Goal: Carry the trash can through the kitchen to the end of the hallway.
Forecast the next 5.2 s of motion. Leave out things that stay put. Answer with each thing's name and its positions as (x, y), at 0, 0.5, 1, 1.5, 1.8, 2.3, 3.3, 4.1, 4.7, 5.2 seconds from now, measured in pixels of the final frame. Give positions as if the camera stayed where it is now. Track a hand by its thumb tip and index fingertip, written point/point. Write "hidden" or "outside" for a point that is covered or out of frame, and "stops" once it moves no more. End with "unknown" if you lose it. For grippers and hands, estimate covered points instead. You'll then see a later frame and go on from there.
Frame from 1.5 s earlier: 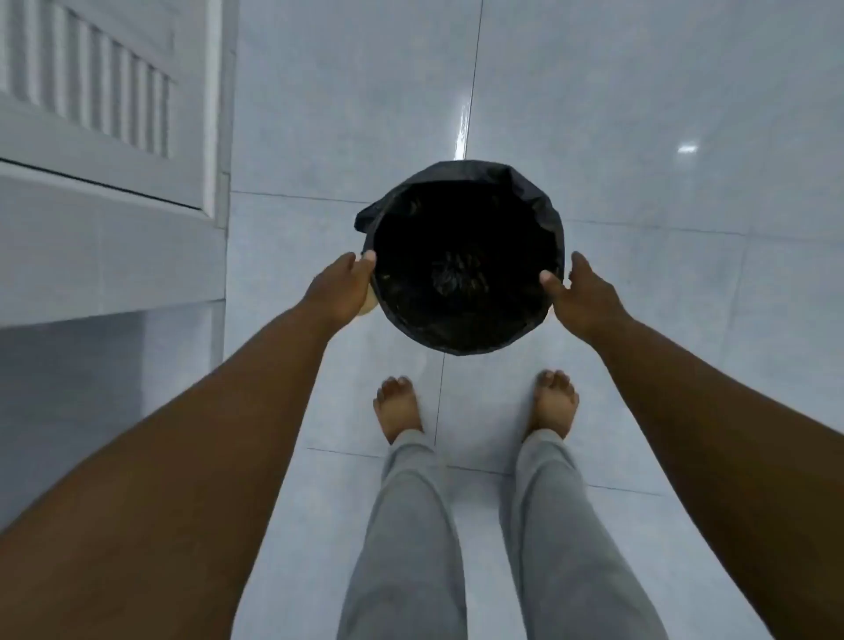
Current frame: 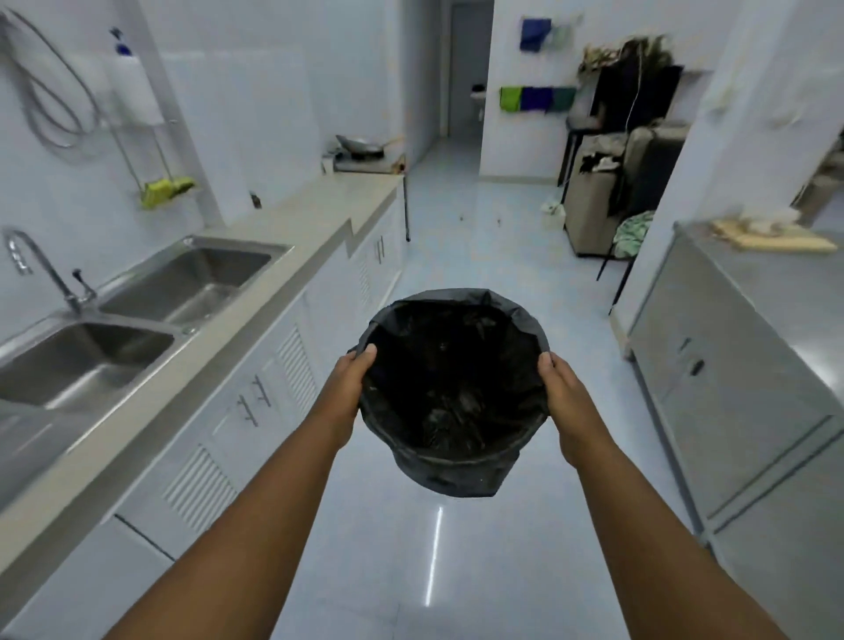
trash can with black liner: (455, 389) (497, 274) (497, 196) (516, 143) (520, 125) (514, 89) (515, 61) (509, 41) (496, 37) (476, 30)
left hand: (380, 342)/(386, 357) (403, 205)/(414, 207) (434, 127)/(443, 139) (475, 90)/(475, 104) (482, 84)/(485, 94) (483, 60)/(488, 68) (493, 41)/(495, 45) (493, 25)/(493, 28) (480, 25)/(480, 28) (463, 22)/(460, 26)
right hand: (538, 349)/(524, 351) (611, 202)/(574, 212) (580, 149)/(561, 165) (578, 100)/(562, 118) (572, 87)/(558, 106) (555, 53)/(552, 77) (543, 39)/(537, 53) (530, 25)/(526, 35) (512, 22)/(510, 33) (489, 13)/(485, 26)

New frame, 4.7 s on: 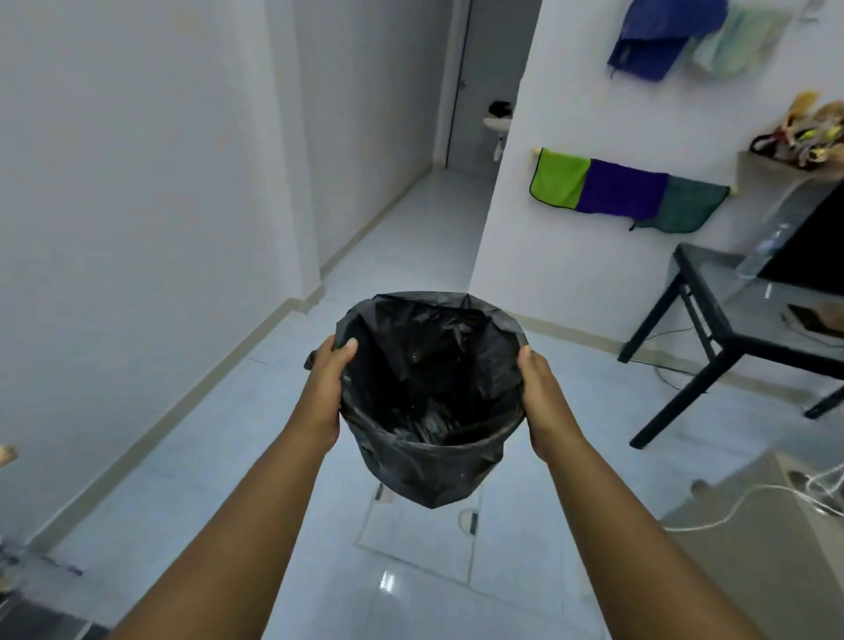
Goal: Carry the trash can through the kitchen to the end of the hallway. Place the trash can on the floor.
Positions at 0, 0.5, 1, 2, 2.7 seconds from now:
trash can with black liner: (431, 393) (391, 264) (259, 253) (174, 386) (213, 446)
left hand: (354, 344)/(362, 332) (337, 238)/(334, 236) (194, 240)/(190, 249) (123, 403)/(130, 411) (259, 495)/(252, 505)
right hand: (524, 343)/(509, 349) (444, 216)/(435, 236) (292, 217)/(286, 229) (197, 354)/(198, 366) (224, 398)/(227, 408)

